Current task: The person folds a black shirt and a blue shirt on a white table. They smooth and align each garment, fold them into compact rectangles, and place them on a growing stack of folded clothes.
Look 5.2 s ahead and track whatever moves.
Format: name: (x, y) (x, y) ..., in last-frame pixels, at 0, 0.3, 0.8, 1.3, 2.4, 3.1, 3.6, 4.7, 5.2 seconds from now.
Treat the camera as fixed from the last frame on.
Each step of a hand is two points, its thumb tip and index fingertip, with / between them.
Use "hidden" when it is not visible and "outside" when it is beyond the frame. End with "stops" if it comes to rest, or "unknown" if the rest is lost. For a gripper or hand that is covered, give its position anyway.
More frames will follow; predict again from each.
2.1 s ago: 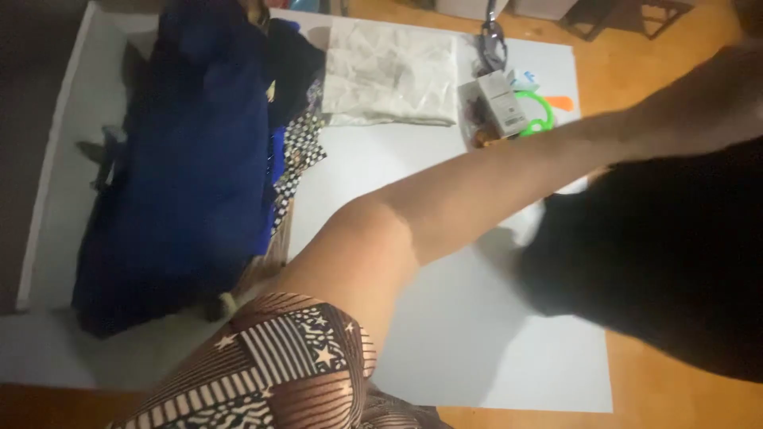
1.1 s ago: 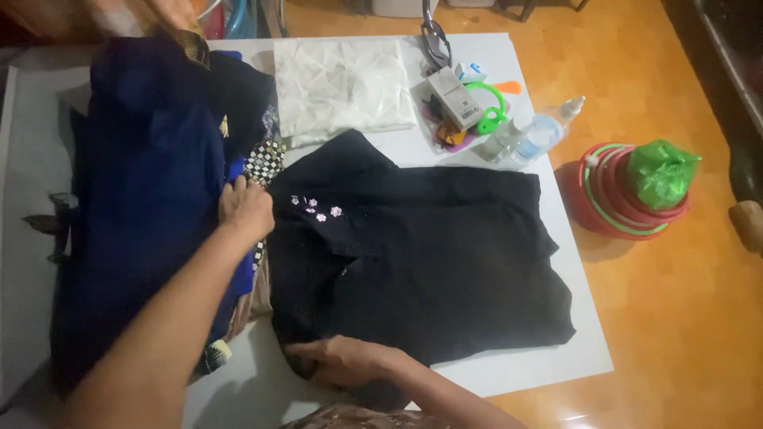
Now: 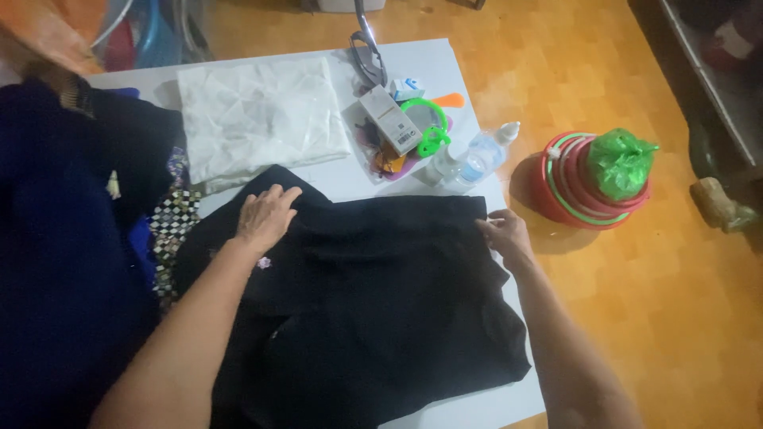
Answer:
black shirt with small pink flowers: (364, 304) (357, 303) (365, 294) (362, 282) (370, 281) (357, 309) (347, 315) (344, 305) (349, 301)
left hand: (294, 213)/(297, 195) (290, 209)/(289, 206) (278, 189)/(274, 189) (328, 372)/(322, 337) outside/(248, 409) (191, 364)/(194, 361) (170, 343)/(162, 330) (181, 400)/(205, 360) (173, 373)/(163, 380)
right hand: (480, 225)/(485, 220) (484, 212)/(486, 210) (492, 178)/(497, 174) (523, 332)/(539, 328) (526, 340)/(544, 326) (290, 331)/(269, 317) (285, 323)/(265, 312) (249, 328)/(245, 321) (249, 313)/(252, 306)

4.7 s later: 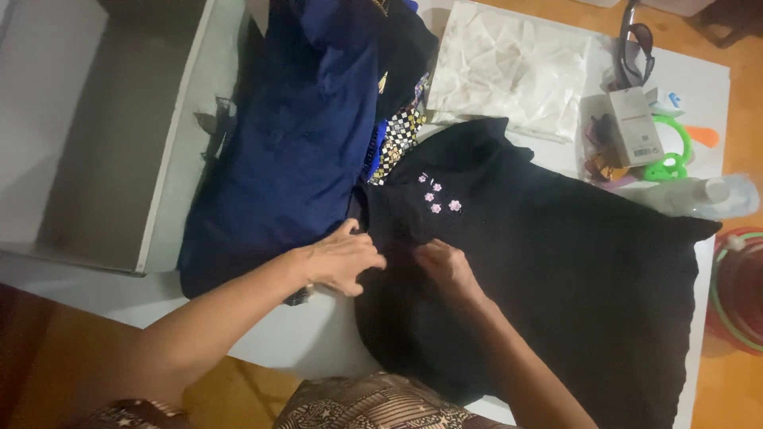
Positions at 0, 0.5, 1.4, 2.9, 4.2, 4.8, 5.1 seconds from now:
black shirt with small pink flowers: (525, 286) (527, 285) (542, 304) (522, 270) (524, 265) (507, 315) (514, 323)
left hand: (356, 286)/(381, 265) (356, 262)/(345, 262) (371, 272)/(374, 260) (405, 246)/(402, 247) (380, 311)/(391, 299) (360, 353)/(368, 350) (416, 244)/(408, 240)
right hand: (420, 258)/(416, 251) (419, 246)/(421, 241) (454, 310)/(464, 274) (688, 356)/(686, 345) (657, 365)/(669, 371) (646, 424)/(658, 427) (678, 335)/(691, 318)

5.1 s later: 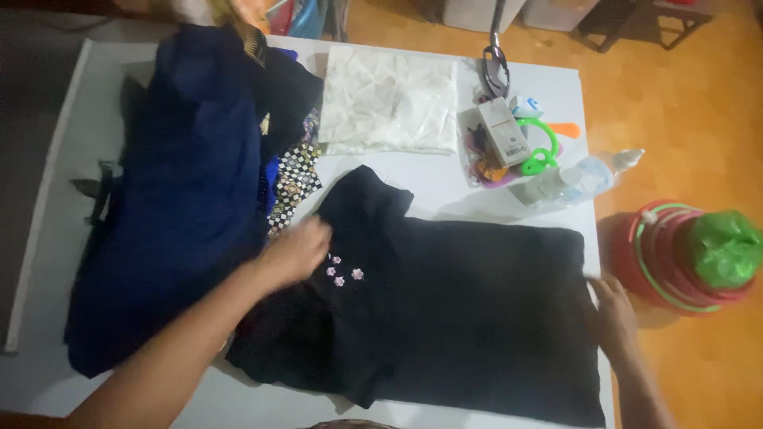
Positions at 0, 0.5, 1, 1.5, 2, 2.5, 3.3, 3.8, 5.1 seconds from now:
black shirt with small pink flowers: (429, 312) (442, 297) (437, 302) (436, 323) (432, 331) (425, 321) (416, 313) stops
left hand: (326, 254)/(319, 252) (360, 182)/(349, 161) (347, 198)/(347, 186) (330, 331)/(350, 331) (337, 269)/(336, 257) (326, 250)/(325, 245) (397, 310)/(391, 268) (403, 327)/(405, 286) (403, 326)/(410, 288)
right hand: (580, 295)/(588, 277) (544, 240)/(541, 223) (566, 268)/(563, 246) (586, 326)/(578, 314) (580, 288)/(586, 281) (581, 292)/(590, 288) (568, 316)/(602, 325) (575, 276)/(577, 271) (589, 278)/(580, 274)

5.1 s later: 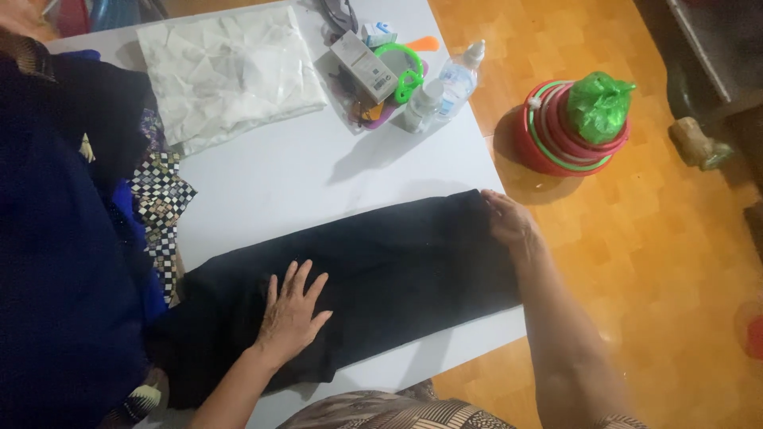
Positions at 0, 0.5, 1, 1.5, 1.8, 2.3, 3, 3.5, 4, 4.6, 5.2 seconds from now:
black shirt with small pink flowers: (343, 290) (349, 293) (343, 288) (347, 284) (355, 290) (383, 280) (295, 305) (299, 311) (309, 305) stops
left hand: (328, 315)/(323, 274) (332, 315)/(327, 274) (330, 315)/(325, 273) (349, 305)/(336, 266) (370, 304)/(355, 259) (409, 305)/(404, 256) (234, 320)/(244, 311) (237, 347)/(203, 303) (279, 269)/(260, 264) (286, 265)/(277, 271) (234, 256)/(235, 263)
right hand: (489, 195)/(483, 194) (500, 194)/(507, 184) (487, 224)/(521, 216) (482, 226)/(496, 227) (492, 228)/(501, 229) (504, 221)/(508, 223) (282, 326)/(274, 309) (306, 334)/(298, 312) (317, 334)/(308, 313) (320, 334)/(313, 318) (324, 330)/(318, 318)

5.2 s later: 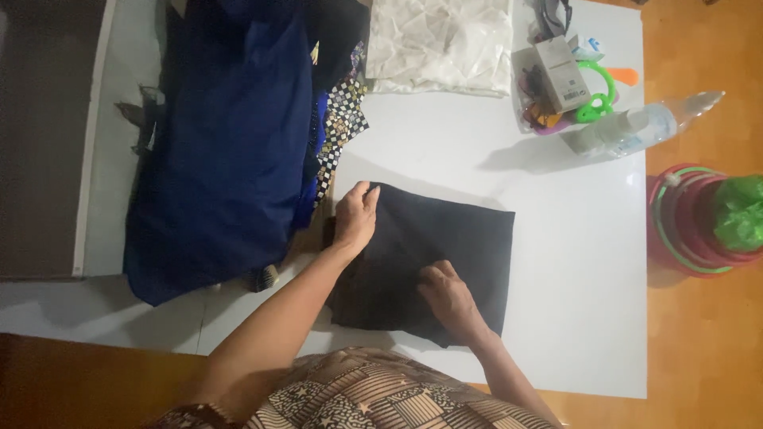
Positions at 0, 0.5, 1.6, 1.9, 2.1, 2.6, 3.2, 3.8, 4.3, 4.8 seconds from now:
black shirt with small pink flowers: (423, 265) (425, 260) (430, 262) (428, 265) (424, 266) (424, 267) (417, 199) (478, 3) (448, 25) (444, 26)
left hand: (378, 188)/(371, 196) (379, 237)/(361, 197) (389, 282)/(376, 236) (370, 251)/(345, 212) (367, 248)/(344, 226) (365, 245)/(355, 230) (352, 162)/(348, 155) outside (446, 69)/(439, 27) (445, 75)/(434, 36)
right hand: (424, 287)/(422, 275) (462, 262)/(488, 233) (473, 293)/(495, 264) (491, 277)/(523, 266) (484, 276)/(512, 272) (480, 271)/(490, 258) (497, 216)/(487, 196) (550, 31)/(545, 19) (464, 67)/(487, 37) (459, 67)/(480, 39)

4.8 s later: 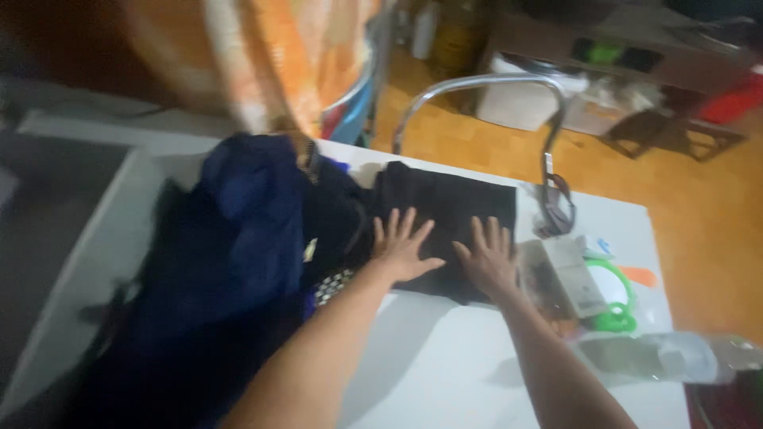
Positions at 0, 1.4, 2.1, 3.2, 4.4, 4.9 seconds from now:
black shirt with small pink flowers: (441, 232) (444, 262) stops
navy blue shirt: (215, 292) (232, 374) outside outside outside outside
left hand: (443, 264)/(430, 221) outside outside outside outside outside
right hand: (457, 248)/(477, 220) outside outside outside outside outside

